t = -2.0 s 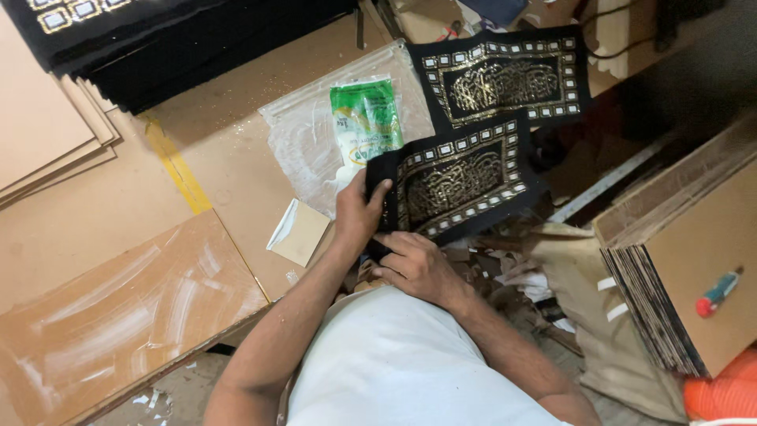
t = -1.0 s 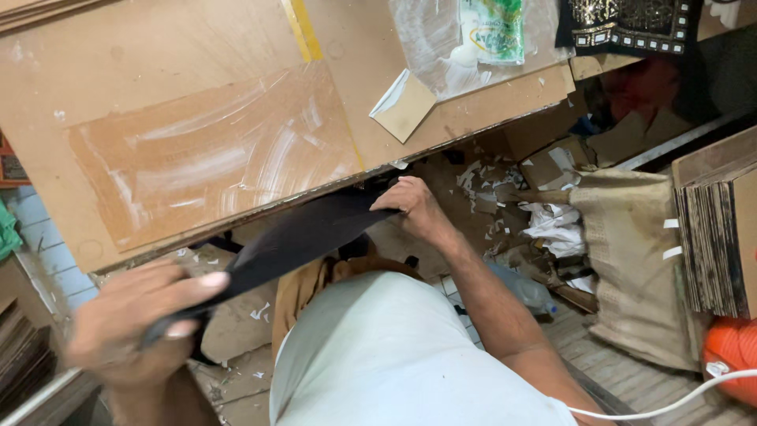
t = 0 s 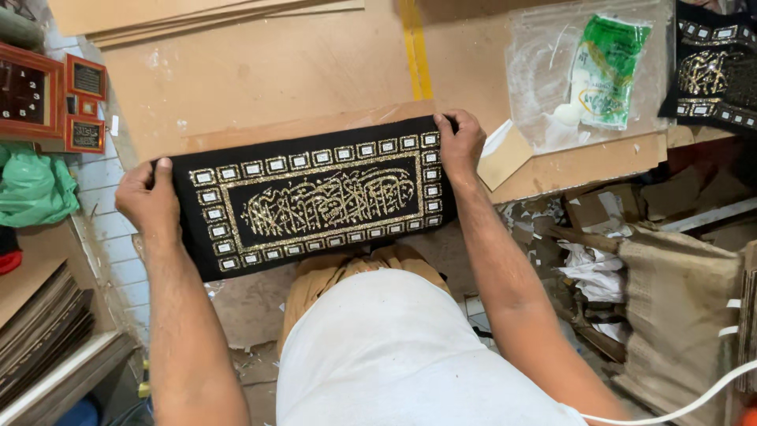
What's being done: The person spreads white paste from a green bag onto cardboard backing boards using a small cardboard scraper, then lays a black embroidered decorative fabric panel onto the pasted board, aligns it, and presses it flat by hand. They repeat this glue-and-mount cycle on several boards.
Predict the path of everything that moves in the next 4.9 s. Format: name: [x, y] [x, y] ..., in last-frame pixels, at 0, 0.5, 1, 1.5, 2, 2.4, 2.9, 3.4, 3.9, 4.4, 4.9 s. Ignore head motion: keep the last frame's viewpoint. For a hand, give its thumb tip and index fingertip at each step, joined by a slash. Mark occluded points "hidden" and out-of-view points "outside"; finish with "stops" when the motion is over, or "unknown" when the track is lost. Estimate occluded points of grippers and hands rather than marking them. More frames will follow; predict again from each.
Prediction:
black fabric panel with gold calligraphy: [325, 199] [313, 181] [311, 182] [310, 179] [309, 186] [307, 187] [298, 164] [298, 154] [303, 156] stops
left hand: [163, 156]/[159, 155] [163, 137]/[162, 139] [161, 145]/[154, 141] [153, 149]/[150, 148] [154, 149]/[151, 150] [169, 185]/[161, 174] [158, 179]/[143, 163] [146, 165]/[131, 148] [177, 161]/[132, 146] [249, 167]/[194, 135] [360, 156]/[332, 104]
right hand: [439, 109]/[445, 110] [429, 91]/[435, 93] [438, 97]/[442, 93] [435, 92]/[441, 93] [430, 97]/[434, 106] [436, 145]/[437, 150] [450, 123]/[440, 128] [457, 104]/[439, 102] [438, 114]/[447, 105] [371, 144]/[404, 96] [377, 145]/[406, 103]

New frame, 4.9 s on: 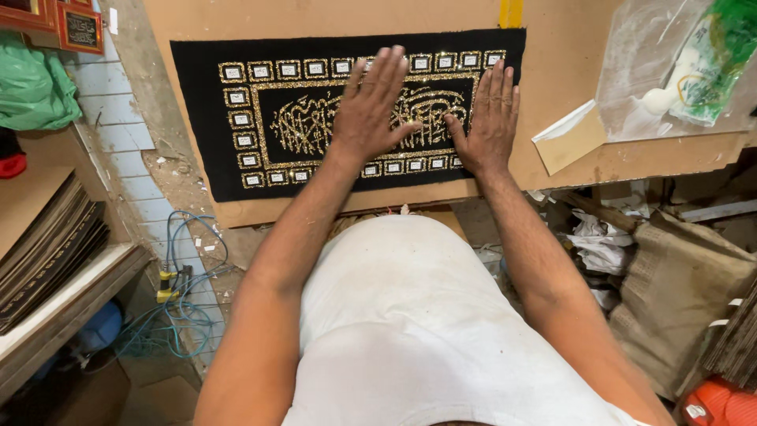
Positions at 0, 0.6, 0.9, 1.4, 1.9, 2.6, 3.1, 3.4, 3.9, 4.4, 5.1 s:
black fabric panel with gold calligraphy: [358, 118] [358, 116] [357, 149] [347, 161] [343, 141] outside outside stops
small cardboard scraper: [569, 137] [569, 137] [569, 137] [569, 137] [569, 137] [590, 145] [695, 156] [671, 112] [648, 105] [607, 136] [586, 238]
left hand: [425, 122]/[401, 52] [281, 118]/[219, 74] [284, 167]/[222, 133] [312, 232]/[281, 243] [357, 227]/[346, 209] outside outside/[629, 11] [472, 140]/[468, 141] [462, 152]/[458, 152] [365, 44]/[357, 46] outside
right hand: [443, 108]/[489, 62] [443, 106]/[489, 59] [436, 138]/[475, 92] [486, 214]/[502, 194] [571, 224]/[576, 217] [610, 145]/[604, 146] [687, 169]/[698, 160] [675, 135]/[694, 110] [648, 131]/[663, 103] [630, 151]/[614, 139] [594, 260]/[580, 241]

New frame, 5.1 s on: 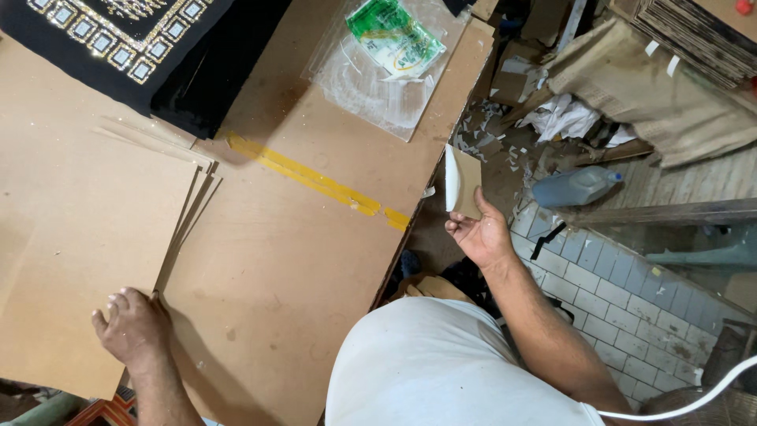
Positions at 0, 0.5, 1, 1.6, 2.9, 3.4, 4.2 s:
rectangular brown backing board: [112, 260] [237, 299] [308, 277] [326, 257] [321, 254] [275, 272] [275, 274]
small cardboard scraper: [462, 182] [485, 175] [432, 208] [371, 344] [357, 372] [410, 310] [361, 415]
left hand: [153, 288]/[124, 287] [279, 331]/[270, 323] [321, 352]/[303, 343] [293, 373]/[251, 358] [290, 382]/[263, 371] [330, 381]/[319, 392] [312, 377]/[271, 358]
right hand: [480, 187]/[461, 188] [505, 183]/[487, 185] [448, 217]/[437, 213] [383, 339]/[367, 344] [378, 374]/[368, 366] [425, 330]/[418, 318] [381, 410]/[375, 404]

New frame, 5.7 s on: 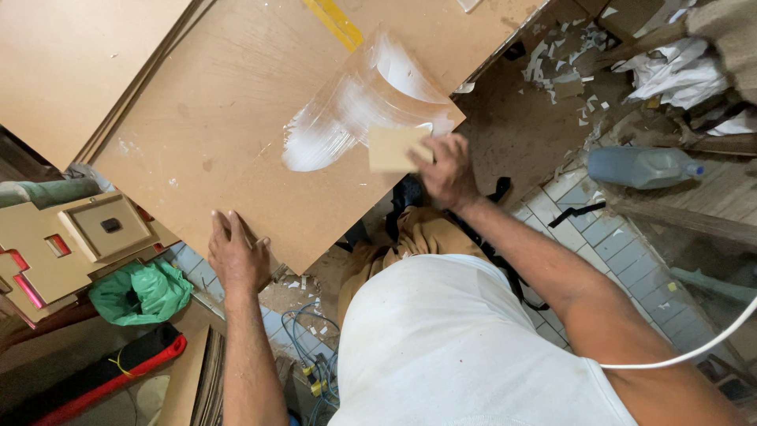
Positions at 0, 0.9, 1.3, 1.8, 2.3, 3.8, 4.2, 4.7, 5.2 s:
rectangular brown backing board: [331, 148] [340, 142] [340, 141] [344, 138] [347, 141] [284, 135] [298, 147] [290, 131] [287, 130]
small cardboard scraper: [400, 150] [319, 225] [380, 106] [277, 265] [289, 286] [386, 210] [336, 262] [315, 275] [330, 266]
left hand: [267, 242]/[231, 213] [274, 243]/[229, 204] [271, 238]/[229, 202] [255, 230]/[231, 201] [254, 230]/[232, 201] [300, 257]/[297, 270] [299, 246]/[279, 222] [272, 249]/[279, 222] [279, 249]/[282, 220]
right hand: [425, 159]/[411, 150] [332, 257]/[327, 250] [388, 133]/[389, 133] [305, 256]/[298, 253] [311, 280]/[304, 276] [398, 228]/[393, 216] [357, 266]/[343, 261] [339, 272]/[337, 265] [362, 274]/[355, 267]

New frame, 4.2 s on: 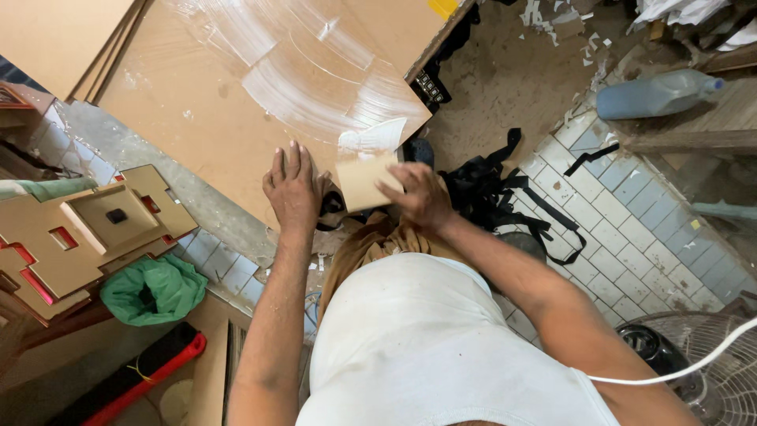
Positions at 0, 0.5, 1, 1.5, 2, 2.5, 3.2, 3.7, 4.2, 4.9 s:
rectangular brown backing board: [310, 77] [301, 59] [297, 58] [343, 71] [348, 76] [309, 97] [303, 59] stops
small cardboard scraper: [369, 181] [350, 195] [365, 182] [487, 28] [431, 74] outside outside stops
left hand: [325, 175]/[303, 147] [297, 181]/[302, 148] [305, 179]/[306, 143] [304, 128]/[242, 132] [328, 156]/[264, 156] [262, 167]/[244, 178] unknown
right hand: [392, 185]/[377, 177] [375, 188]/[371, 183] [401, 186]/[391, 180] [507, 38]/[497, 35] [470, 69]/[463, 69] outside outside outside outside outside

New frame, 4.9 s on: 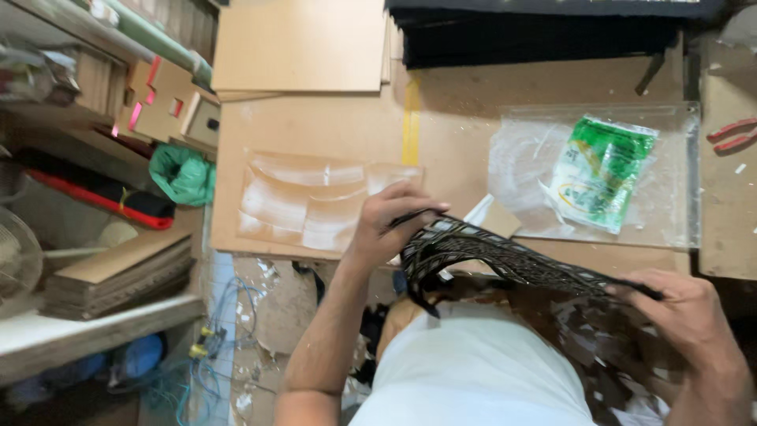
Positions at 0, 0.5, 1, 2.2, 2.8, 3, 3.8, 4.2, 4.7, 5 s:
black fabric panel with gold calligraphy: [509, 258] [281, 271] [300, 262] [188, 291] outside outside [270, 233] [284, 194] [281, 186] [280, 186]
left hand: [428, 219]/[438, 207] [212, 239]/[213, 236] [213, 227]/[215, 226] [204, 319]/[195, 298] outside/[253, 419] [282, 408]/[270, 374] [212, 208]/[210, 204] [241, 156]/[241, 152] [236, 156]/[235, 153] [232, 155]/[231, 153]
right hand: [621, 294]/[617, 280] [479, 294]/[480, 286] [429, 243]/[432, 244] [257, 326]/[260, 315] outside [279, 416]/[274, 407] [419, 217]/[423, 218] [417, 169]/[423, 168] stops

